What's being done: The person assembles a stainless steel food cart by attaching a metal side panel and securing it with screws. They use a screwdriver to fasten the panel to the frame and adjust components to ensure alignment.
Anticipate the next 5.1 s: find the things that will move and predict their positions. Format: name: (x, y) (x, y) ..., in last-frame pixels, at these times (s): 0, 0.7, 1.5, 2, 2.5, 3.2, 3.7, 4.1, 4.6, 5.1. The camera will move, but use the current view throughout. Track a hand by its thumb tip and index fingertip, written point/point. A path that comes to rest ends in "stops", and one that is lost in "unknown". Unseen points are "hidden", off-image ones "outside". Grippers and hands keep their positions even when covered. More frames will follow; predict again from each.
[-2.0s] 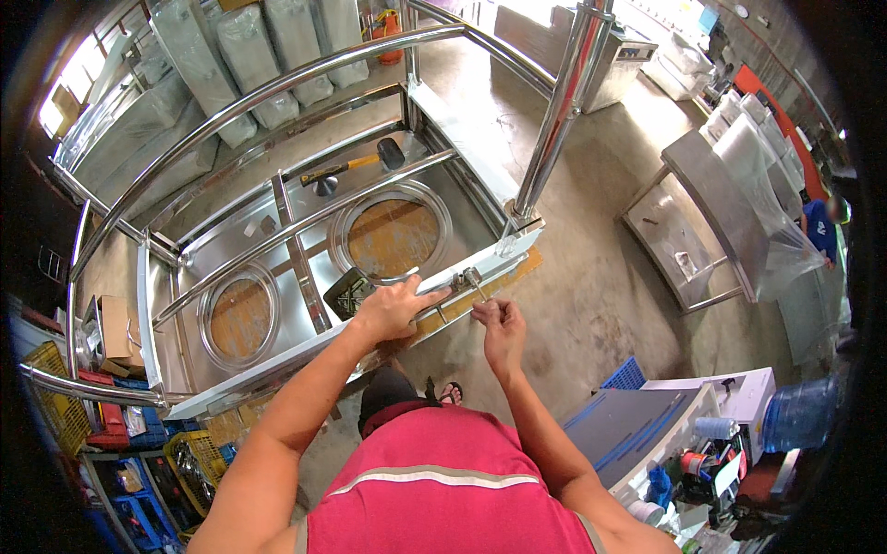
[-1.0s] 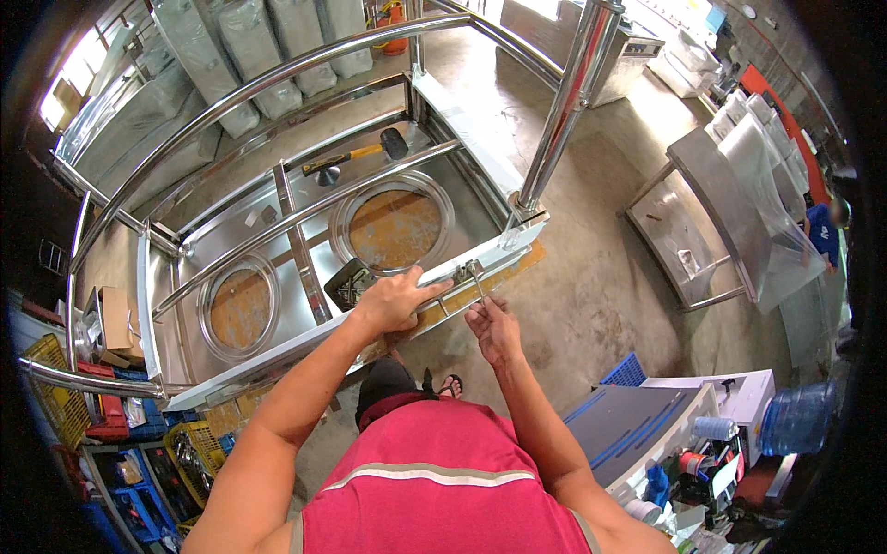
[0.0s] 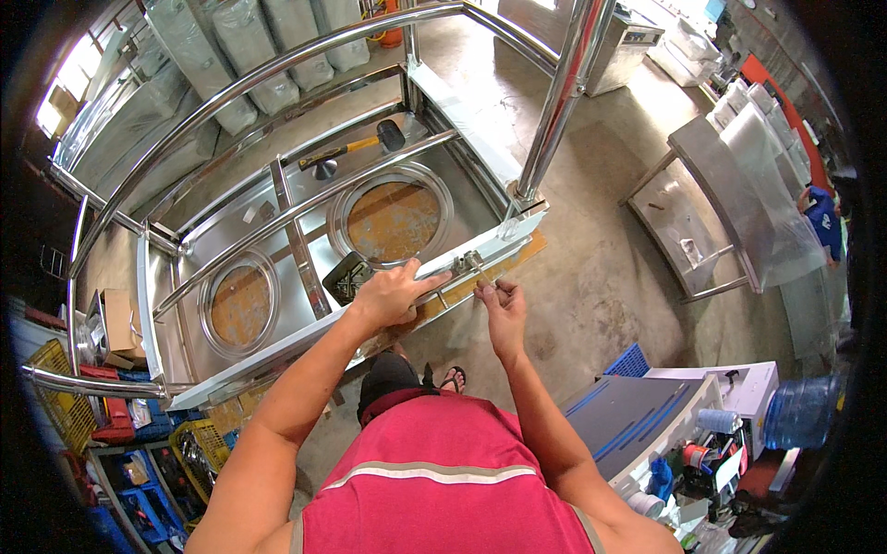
right hand: (498, 283)/(492, 283) (484, 286)/(484, 282) (475, 276)/(481, 276) (482, 286)/(484, 282) (479, 282)/(486, 274) (476, 277)/(482, 276) stops

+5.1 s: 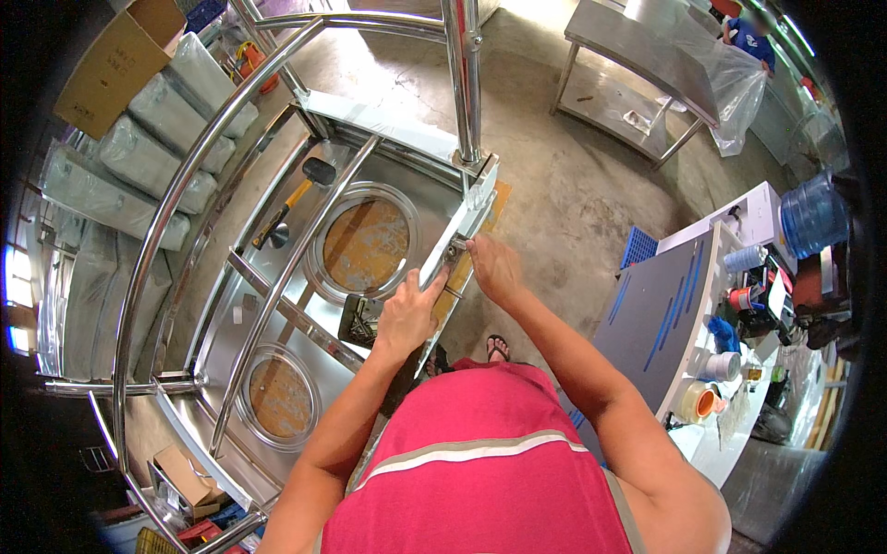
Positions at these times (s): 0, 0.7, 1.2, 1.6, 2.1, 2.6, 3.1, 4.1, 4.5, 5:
small thin metal driver tool (hex key): (466, 242) (469, 243) (469, 246) (464, 243) (467, 244) (467, 244) (472, 249) (465, 254) (514, 272) (571, 373)
right hand: (468, 249)/(477, 249) (474, 248)/(478, 247) (470, 246)/(476, 246) (464, 244)/(473, 249) (473, 248)/(475, 246) (468, 239)/(467, 248) (473, 253)/(475, 252) (469, 268)/(472, 256) (511, 273)/(511, 269) (571, 370)/(569, 364)

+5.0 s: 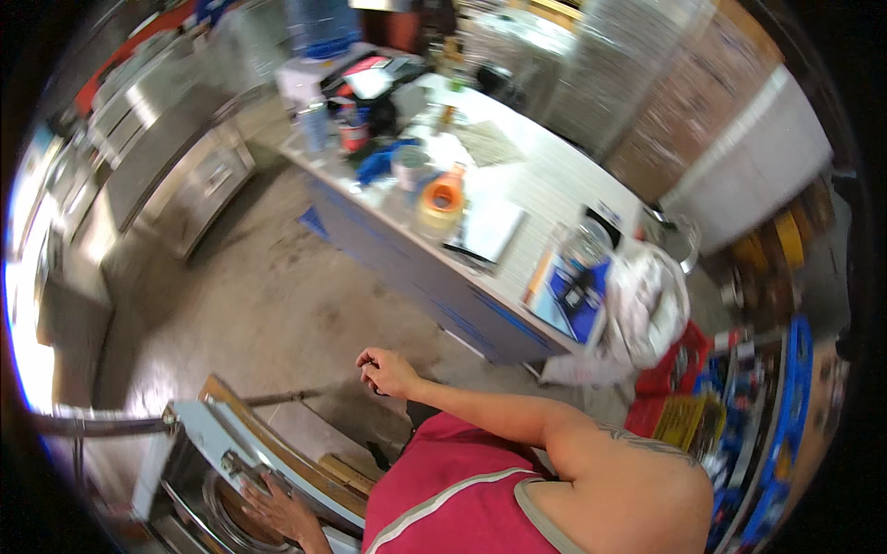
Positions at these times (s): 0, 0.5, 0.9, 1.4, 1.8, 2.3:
small thin metal driver tool (hex key): (370, 366) (529, 427) (605, 440) (674, 431) hidden hidden
left hand: (295, 494)/(264, 477) (272, 474)/(241, 465) (394, 433)/(378, 417) (663, 395)/(663, 386) (706, 343)/(704, 339) (707, 250)/(702, 246)
right hand: (365, 367)/(360, 367) (527, 428)/(522, 426) (602, 452)/(602, 440) (676, 428)/(672, 427) (688, 388)/(688, 382) (725, 291)/(724, 293)

